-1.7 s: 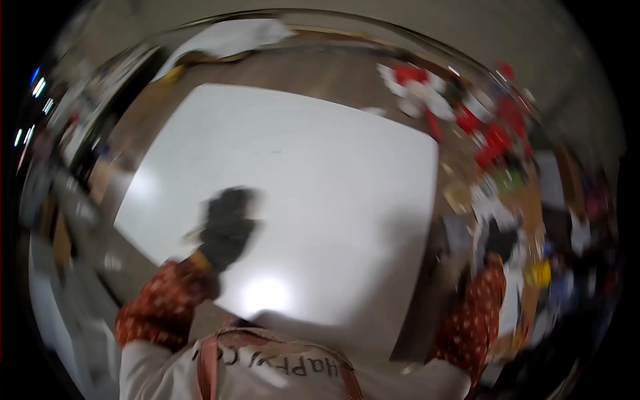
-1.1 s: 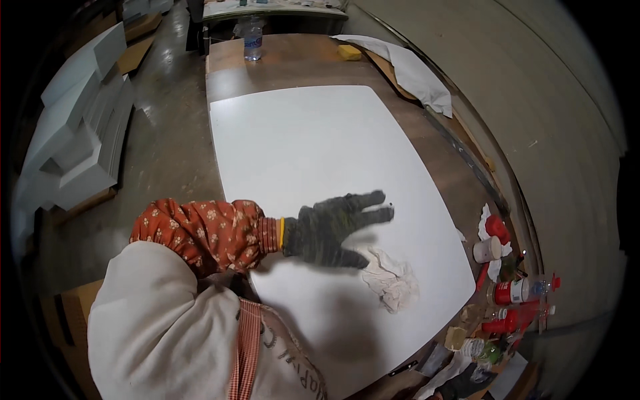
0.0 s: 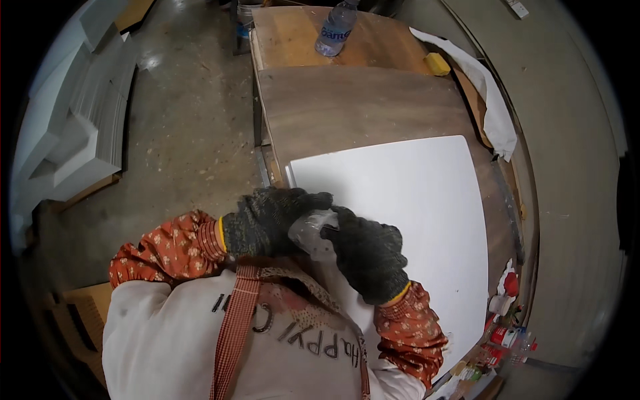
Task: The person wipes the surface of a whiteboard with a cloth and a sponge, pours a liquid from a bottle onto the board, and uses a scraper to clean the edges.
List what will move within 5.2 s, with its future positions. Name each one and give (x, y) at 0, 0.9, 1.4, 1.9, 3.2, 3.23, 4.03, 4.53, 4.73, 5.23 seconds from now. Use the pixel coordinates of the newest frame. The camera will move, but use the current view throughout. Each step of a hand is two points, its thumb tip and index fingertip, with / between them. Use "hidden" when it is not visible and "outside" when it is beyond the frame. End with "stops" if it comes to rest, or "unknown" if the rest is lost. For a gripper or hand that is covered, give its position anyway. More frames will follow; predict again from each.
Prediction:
clear plastic cup of white paste: (314, 233) (323, 197) (307, 187) (308, 197) (328, 212) (329, 212) (321, 226) (313, 218) (316, 221) (310, 215)
small metal scraper blade: hidden (339, 207) (338, 183) hidden (350, 218) (351, 218) hidden hidden hidden hidden
left hand: (307, 248)/(330, 200) (317, 215)/(336, 174) (313, 203)/(318, 159) (319, 211)/(323, 169) (328, 219)/(335, 185) (328, 220)/(337, 186) (326, 227)/(337, 198) (320, 224)/(328, 191) (325, 229)/(335, 195) (319, 225)/(328, 191)
right hand: (341, 243)/(343, 217) (350, 225)/(344, 209) (353, 207)/(347, 186) (328, 214)/(325, 200) (363, 228)/(357, 214) (364, 229)/(358, 215) (330, 241)/(331, 223) (333, 248)/(335, 233) (327, 245)/(329, 229) (332, 238)/(328, 219)

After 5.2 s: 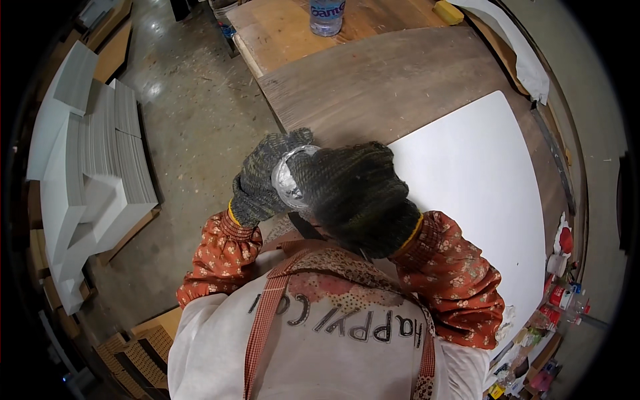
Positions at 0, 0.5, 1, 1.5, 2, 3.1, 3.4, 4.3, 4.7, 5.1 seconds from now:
clear plastic cup of white paste: (293, 177) (294, 173) (294, 177) (292, 176) (299, 180) (301, 149) (307, 162) (348, 177) (352, 145) (363, 137)
small metal scraper blade: hidden hidden hidden hidden (311, 183) (422, 186) (397, 169) (371, 197) (370, 198) (352, 198)
left hand: (309, 188)/(307, 142) (311, 188)/(309, 143) (307, 187)/(306, 144) (306, 187)/(307, 144) (307, 189)/(307, 147) (319, 174)/(299, 142) (317, 182)/(301, 150) (341, 189)/(354, 142) (340, 157)/(363, 130) (345, 150)/(372, 136)
right hand: (313, 200)/(303, 176) (321, 191)/(306, 167) (317, 203)/(308, 170) (311, 212)/(306, 169) (331, 195)/(321, 169) (436, 196)/(428, 184) (417, 186)/(412, 173) (399, 227)/(377, 200) (368, 221)/(374, 203) (336, 205)/(348, 202)

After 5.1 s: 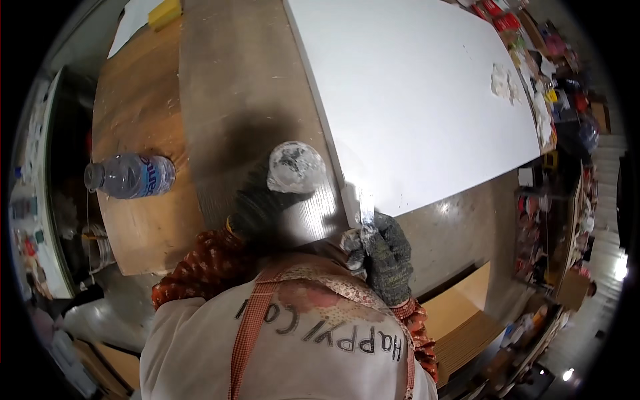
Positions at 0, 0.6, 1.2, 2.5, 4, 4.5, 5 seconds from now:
clear plastic cup of white paste: (296, 168) (271, 162) (258, 162) (254, 161) (258, 167) (269, 173) (283, 176)
small metal scraper blade: (367, 210) (327, 202) (335, 203) (328, 184) (337, 196) (342, 195) (340, 184)
left hand: (306, 194)/(296, 155) (264, 172)/(270, 155) (266, 181)/(269, 154) (261, 182)/(264, 153) (258, 182)/(260, 154) (261, 181)/(263, 154) (268, 166)/(288, 157)
right hand: (372, 231)/(367, 213) (315, 234)/(330, 216) (309, 226)/(325, 211) (309, 206)/(332, 197) (322, 214)/(334, 204) (319, 211)/(333, 203) (327, 206)/(337, 199)

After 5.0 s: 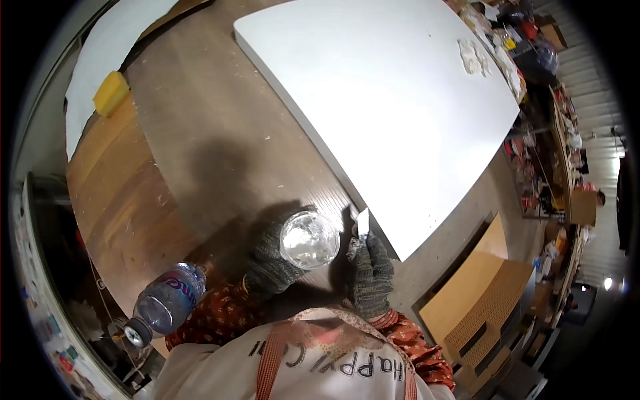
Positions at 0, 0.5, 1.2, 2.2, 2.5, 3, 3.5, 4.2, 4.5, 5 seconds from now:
clear plastic cup of white paste: (309, 240) (286, 219) (285, 219) (322, 265) (381, 276) (466, 257) (498, 193) (505, 130) (501, 85) (468, 31)
small metal scraper blade: (363, 222) (338, 168) (335, 217) (389, 295) (441, 277) (502, 267) hidden hidden hidden hidden
left hand: (291, 237)/(303, 217) (256, 224)/(281, 199) (253, 217)/(267, 194) (328, 269)/(315, 238) (392, 281)/(379, 245) (474, 259)/(475, 241) (505, 197)/(512, 177) (502, 133)/(495, 119) (516, 108)/(510, 90) (507, 125)/(507, 116)
right hand: (360, 249)/(365, 237) (336, 197)/(335, 185) (340, 252)/(338, 226) (426, 301)/(408, 296) (443, 294)/(445, 282) (503, 280)/(502, 267) (520, 206)/(515, 197) (525, 121)/(518, 109) (512, 75)/(508, 70) (478, 26)/(474, 21)

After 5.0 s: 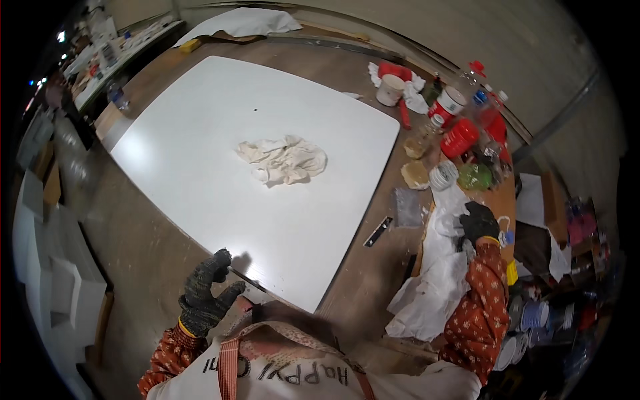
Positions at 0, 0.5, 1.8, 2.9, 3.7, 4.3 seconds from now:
crumpled white cloth: (283, 160) (287, 158) (297, 267) (208, 294) outside outside
clear plastic cup of white paste: (455, 226) (488, 235) (488, 235) hidden hidden hidden
pale yellow sponge block: (415, 175) (415, 175) (415, 175) (418, 169) (255, 269) (182, 304)
left hand: (241, 287)/(226, 255) (246, 288)/(239, 259) (304, 283)/(296, 241) (273, 287)/(267, 258) outside outside
right hand: (465, 217)/(470, 209) (322, 176)/(319, 138) (450, 199)/(454, 189) (417, 189)/(425, 151) (300, 314)/(246, 283) (229, 342)/(155, 319)

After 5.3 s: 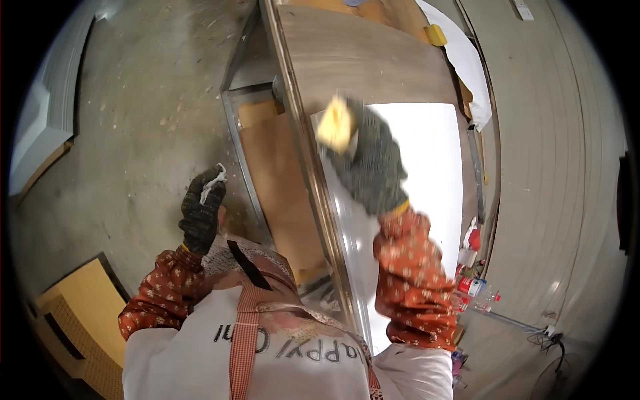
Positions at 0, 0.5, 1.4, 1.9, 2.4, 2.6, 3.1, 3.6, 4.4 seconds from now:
crumpled white cloth: (213, 183) (233, 193) (231, 167) (308, 144) (426, 121) (422, 158) (404, 184) (393, 184) (433, 150)
pale yellow sponge block: (336, 124) (370, 107) (421, 104) (450, 204) (466, 208) (452, 234) (470, 153) (447, 211) (445, 293)
left hand: (221, 187)/(220, 170) (238, 200)/(236, 181) (233, 176)/(234, 155) (311, 156)/(329, 133) (419, 134)/(438, 126) (418, 168)/(429, 158) (407, 223)/(423, 216) (396, 221)/(408, 209) (419, 203)/(426, 203)
right hand: (331, 144)/(349, 104) (352, 128)/(381, 88) (408, 117)/(439, 92) (447, 206)/(464, 201) (451, 214)/(473, 209) (431, 243)/(455, 226) (462, 157)/(477, 153) (429, 222)/(451, 203) (438, 296)/(444, 299)

